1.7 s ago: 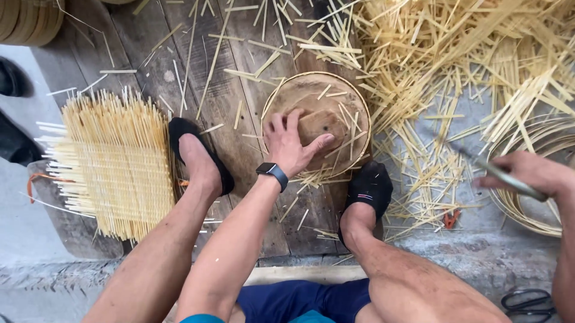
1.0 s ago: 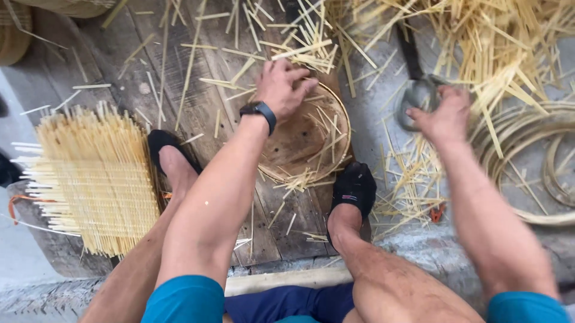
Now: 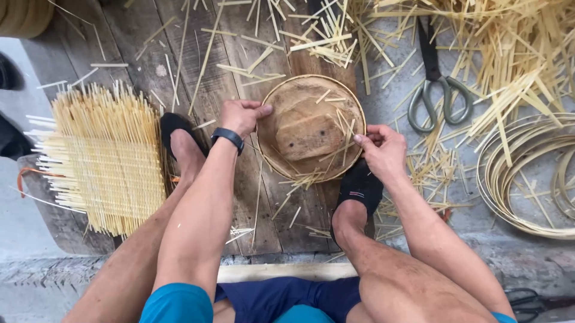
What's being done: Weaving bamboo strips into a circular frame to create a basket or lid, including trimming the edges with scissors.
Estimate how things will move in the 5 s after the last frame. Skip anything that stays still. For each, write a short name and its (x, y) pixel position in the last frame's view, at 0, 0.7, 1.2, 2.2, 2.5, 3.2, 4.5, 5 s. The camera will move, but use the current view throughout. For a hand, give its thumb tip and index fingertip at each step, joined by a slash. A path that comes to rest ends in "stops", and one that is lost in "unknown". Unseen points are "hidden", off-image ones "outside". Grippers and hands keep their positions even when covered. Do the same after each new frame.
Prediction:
round wooden mold with handle: (311, 128) (316, 117) (317, 109) (368, 113) (477, 107) (436, 160) (309, 115) (314, 108)
round woven bamboo tray: (311, 129) (318, 115) (318, 107) (294, 116) (286, 110) hidden hidden hidden
woven bamboo mat: (103, 163) (103, 163) (103, 163) (103, 163) (103, 163) (103, 163) (91, 168) (97, 159)
left hand: (270, 106)/(261, 104) (277, 139)/(281, 142) (289, 149)/(292, 148) (240, 86)/(243, 109) (312, 142)/(300, 115) outside (158, 166)/(122, 148) (160, 168)/(139, 164)
right hand: (357, 135)/(363, 128) (354, 144)/(352, 148) (352, 141)/(351, 140) (368, 148)/(391, 98) (503, 132)/(506, 103) (458, 178)/(470, 155) (352, 142)/(347, 141) (344, 153)/(341, 158)

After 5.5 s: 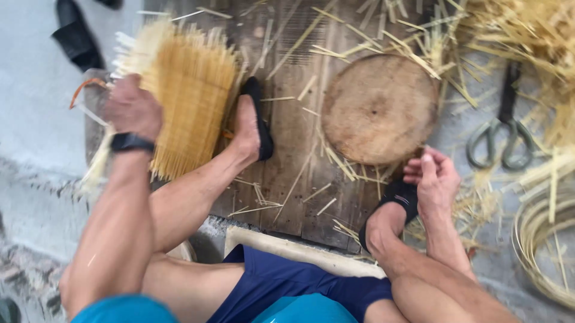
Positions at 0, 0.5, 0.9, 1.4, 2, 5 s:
woven bamboo mat: (130, 94) (386, 101) (386, 100) (381, 96) (398, 104) (398, 104)
stack of woven bamboo mats: (187, 100) (187, 100) (187, 100) (187, 100) (174, 97) hidden
left hand: (145, 91)/(145, 80) (353, 180)/(371, 161) (350, 130)/(328, 94) (351, 129)/(328, 95) (194, 136)/(201, 137) unknown
right hand: (424, 155)/(420, 152) (451, 125)/(441, 124) (452, 118)/(440, 118) (406, 133)/(431, 117) (404, 147)/(428, 128) (352, 143)/(370, 97)

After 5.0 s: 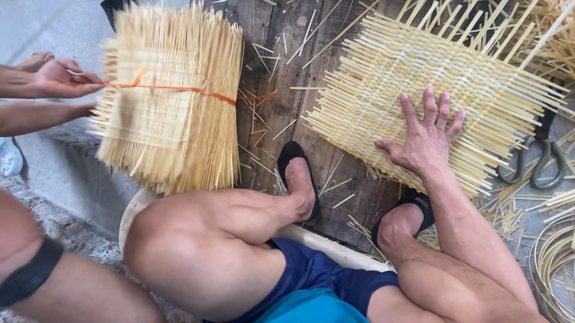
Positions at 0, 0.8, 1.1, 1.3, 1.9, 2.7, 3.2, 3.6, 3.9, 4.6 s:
thin bamboo hoop: hidden hidden outside outside outside (488, 139) (445, 114) (438, 114) (435, 114) (425, 122)
right hand: (376, 145)/(404, 97) (404, 144)/(438, 108) (571, 213)/outside (521, 272)/(547, 273) outside outside (497, 137)/(505, 133) (488, 133)/(497, 128) (492, 120)/(501, 114) (485, 126)/(495, 119)

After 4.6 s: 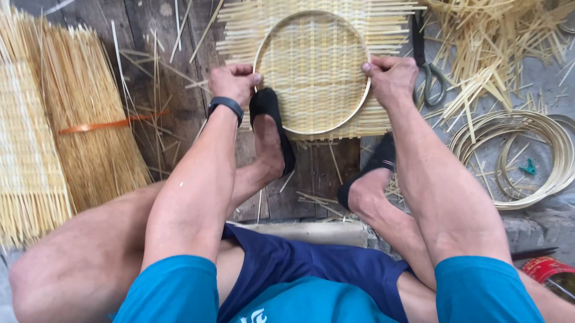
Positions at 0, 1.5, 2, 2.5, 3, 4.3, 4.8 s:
large metal scissors: (421, 65) (421, 65) (421, 65) (421, 65) (421, 65) (404, 77) (379, 127)
round wooden mold with handle: hidden hidden hidden hidden hidden (306, 63) (294, 60)
woven bamboo mat: (312, 68) (300, 61) (310, 71) (304, 63) (295, 70) (310, 48) (297, 43)
thin bamboo hoop: (312, 73) (303, 64) (312, 72) (306, 58) (298, 65) (311, 52) (299, 46)
left hand: (257, 71)/(252, 66) (301, 9)/(291, 31) outside/(295, 25) outside (249, 21)/(256, 48) (319, 90)/(304, 27) (316, 72)/(278, 19)
right hand: (366, 61)/(372, 51) (313, 18)/(311, 17) (343, 10)/(345, 37) outside/(282, 6) (258, 19)/(277, 22) (395, 114)/(406, 99) (367, 146)/(385, 135)

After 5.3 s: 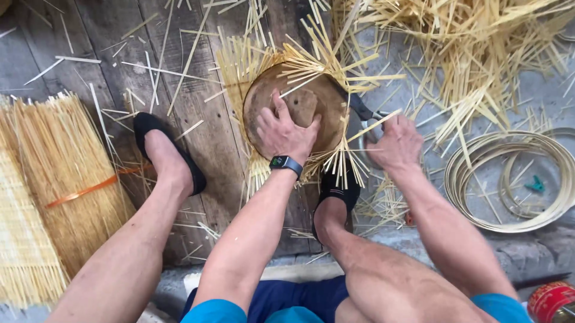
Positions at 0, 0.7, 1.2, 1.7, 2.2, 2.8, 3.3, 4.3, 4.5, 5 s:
large metal scissors: (370, 118) (360, 94) (357, 89) (356, 94) (362, 96) (353, 91) (344, 91) (333, 89) (352, 95) (357, 95)
round wooden mold with handle: (296, 112) (303, 115) (305, 117) (295, 120) (294, 120) (296, 122) (290, 119) (295, 128) (291, 127) (290, 120)
woven bamboo mat: (294, 114) (301, 117) (303, 119) (293, 120) (292, 120) (294, 121) (289, 120) (294, 129) (290, 128) (290, 122)
thin bamboo hoop: (296, 113) (303, 116) (305, 118) (295, 121) (294, 120) (296, 122) (289, 120) (295, 129) (291, 128) (290, 122)
left hand: (318, 123)/(274, 92) (320, 129)/(284, 89) (316, 136)/(292, 88) (314, 145)/(300, 96) (317, 145)/(309, 108) (306, 160)/(315, 120) (311, 131)/(270, 90) (303, 154)/(289, 95) (295, 156)/(299, 99) (318, 137)/(285, 95)
right hand: (371, 138)/(388, 126) (371, 109)/(391, 102) (375, 111)/(390, 96) (379, 96)/(390, 99) (377, 94)/(394, 96) (368, 99)/(386, 88) (360, 107)/(389, 88) (358, 99)/(375, 88) (372, 99)/(385, 98) (370, 102)/(386, 99)

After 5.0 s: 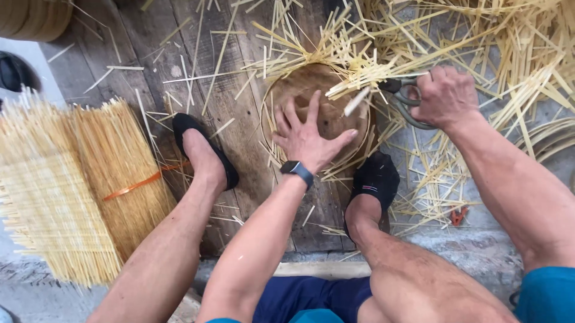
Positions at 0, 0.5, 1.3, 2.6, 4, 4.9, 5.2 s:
large metal scissors: (395, 86) (388, 86) (395, 86) (493, 192) (438, 151) stops
round wooden mold with handle: (318, 117) (319, 120) (316, 117) (308, 116) (319, 142) (321, 136) (323, 134)
woven bamboo mat: (318, 118) (318, 122) (315, 119) (308, 118) (319, 142) (320, 136) (323, 135)
thin bamboo hoop: (318, 118) (318, 122) (315, 119) (308, 118) (319, 142) (320, 136) (323, 135)
left hand: (348, 134)/(312, 91) (342, 148)/(331, 107) (341, 147)/(327, 104) (341, 131)/(302, 92) (326, 80)/(314, 78) (276, 101)/(270, 101) (282, 110)/(276, 108)
right hand: (409, 94)/(428, 90) (402, 86)/(421, 83) (403, 91)/(424, 82) (478, 203)/(493, 199) (369, 119)/(374, 108) (373, 139)/(382, 130) (375, 140)/(381, 134)

